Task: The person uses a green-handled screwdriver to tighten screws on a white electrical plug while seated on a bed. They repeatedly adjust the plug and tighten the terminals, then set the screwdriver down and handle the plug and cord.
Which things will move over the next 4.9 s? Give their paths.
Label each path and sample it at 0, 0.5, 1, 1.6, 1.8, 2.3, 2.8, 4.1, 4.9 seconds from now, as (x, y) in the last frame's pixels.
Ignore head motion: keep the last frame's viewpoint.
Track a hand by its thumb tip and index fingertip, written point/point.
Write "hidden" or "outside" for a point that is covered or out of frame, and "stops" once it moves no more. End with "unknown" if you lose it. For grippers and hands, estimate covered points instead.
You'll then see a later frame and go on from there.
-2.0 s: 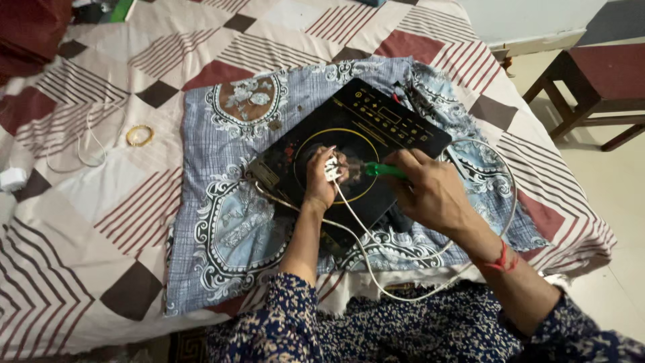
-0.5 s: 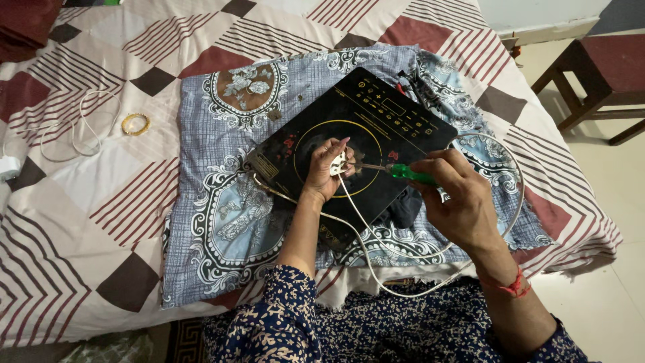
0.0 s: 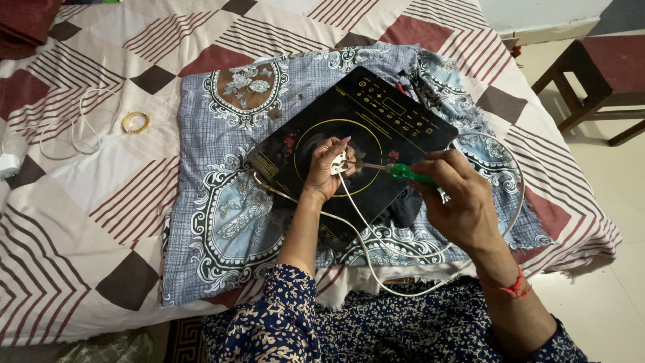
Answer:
green-handled screwdriver: (398, 170) (397, 171) (412, 147) (355, 149) (365, 148) stops
white electrical plug with cord: (338, 165) (339, 164) (336, 160) (343, 156) (345, 156) (342, 154) (341, 154) (344, 156) (345, 150)
left hand: (343, 141)/(341, 145) (344, 140)/(341, 146) (335, 136)/(340, 143) (327, 137)/(344, 142) (332, 139)/(347, 138) stops
right hand: (413, 180)/(415, 167) (415, 179)/(415, 167) (422, 155)/(433, 150) (362, 161)/(362, 149) (354, 157)/(356, 151) (353, 156)/(358, 157) (352, 158)/(355, 155) (352, 160)/(357, 156) (345, 161)/(350, 153)

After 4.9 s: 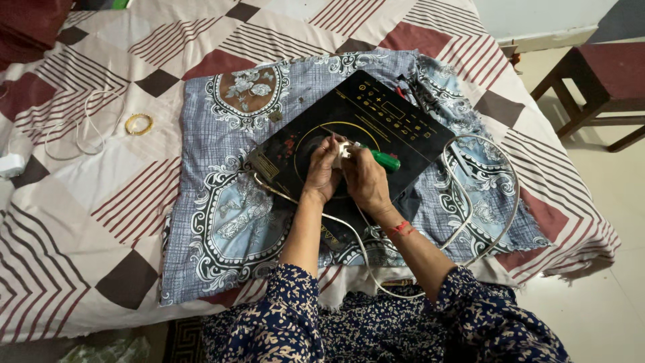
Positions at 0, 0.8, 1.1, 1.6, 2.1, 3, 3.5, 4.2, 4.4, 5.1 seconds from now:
green-handled screwdriver: (373, 153) (373, 153) (373, 153) (373, 153) (373, 153) (363, 154) (391, 183) (385, 174) (384, 175) (375, 176)
right hand: (345, 162)/(349, 154) (348, 159)/(353, 153) (349, 159)/(354, 152) (347, 160)/(352, 153) (351, 161)/(356, 160) (373, 160)/(379, 146) (408, 186)/(410, 174) (413, 179)/(406, 174) (415, 181)/(408, 175) (418, 184)/(406, 176)

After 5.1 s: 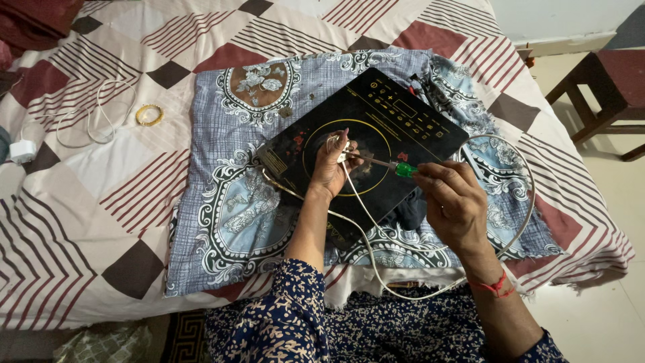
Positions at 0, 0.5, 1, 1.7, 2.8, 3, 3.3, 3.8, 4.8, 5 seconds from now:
green-handled screwdriver: (403, 169) (403, 169) (403, 163) (403, 165) (402, 167) (426, 158) (411, 171) stops
right hand: (429, 184)/(417, 175) (428, 183)/(417, 175) (433, 170)/(422, 171) (426, 172)/(416, 169) (422, 179)/(419, 167) (439, 171)/(442, 162) (428, 184)/(427, 176) (431, 181)/(422, 177) (426, 184)/(419, 182) (423, 184)/(419, 182)

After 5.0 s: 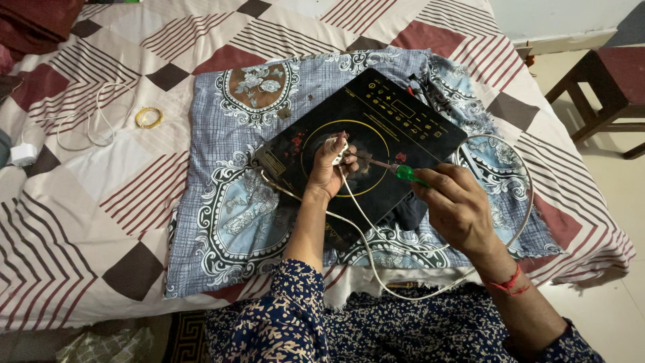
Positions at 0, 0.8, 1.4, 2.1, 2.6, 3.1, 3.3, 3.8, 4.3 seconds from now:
right hand: (420, 185)/(415, 183) (426, 193)/(411, 181) (422, 187)/(410, 180) (421, 177)/(420, 170) (410, 190)/(415, 183) (408, 188)/(415, 181) (411, 187)/(412, 179) (422, 181)/(400, 170) (421, 188)/(399, 176)

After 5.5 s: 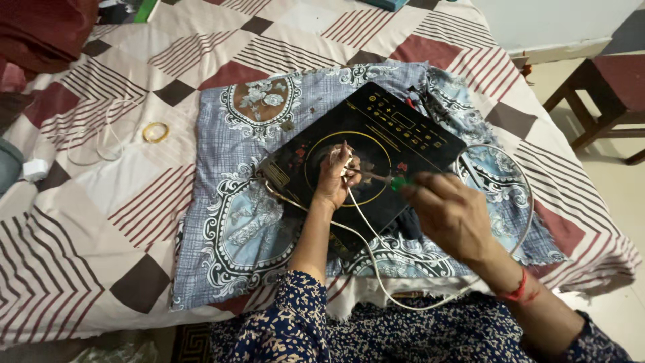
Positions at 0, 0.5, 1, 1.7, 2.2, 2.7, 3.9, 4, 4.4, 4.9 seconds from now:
green-handled screwdriver: (397, 183) (400, 188) (405, 180) stops
right hand: (411, 190)/(405, 189) (411, 197)/(418, 199) (423, 191)/(417, 183) (420, 183)/(424, 171) (414, 186)/(419, 175) (411, 186)/(417, 176) (437, 191)/(409, 180) (433, 193)/(407, 183) (426, 194)/(412, 188) (418, 195)/(415, 189)

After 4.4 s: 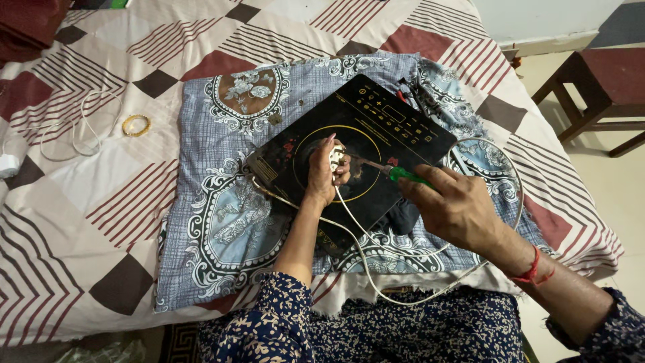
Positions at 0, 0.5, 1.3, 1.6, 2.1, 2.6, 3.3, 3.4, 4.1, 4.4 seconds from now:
green-handled screwdriver: (396, 173) (398, 173) (396, 136) (372, 130) (374, 139) (377, 164) (373, 162) (371, 164) (360, 160) (361, 156)
left hand: (329, 136)/(339, 148) (332, 137)/(339, 149) (309, 136)/(338, 144) (314, 134)/(337, 148) (310, 137)/(340, 139) (310, 136)/(338, 139) (312, 135)/(338, 139) (314, 134)/(338, 139) (323, 139)/(335, 146) (324, 139)/(336, 147)
right hand: (418, 189)/(404, 183) (411, 190)/(407, 184) (412, 144)/(412, 137) (380, 141)/(385, 124) (382, 144)/(389, 133) (389, 179)/(389, 165) (386, 176)/(383, 164) (383, 177)/(378, 164) (367, 170)/(380, 166) (367, 167)/(377, 154)

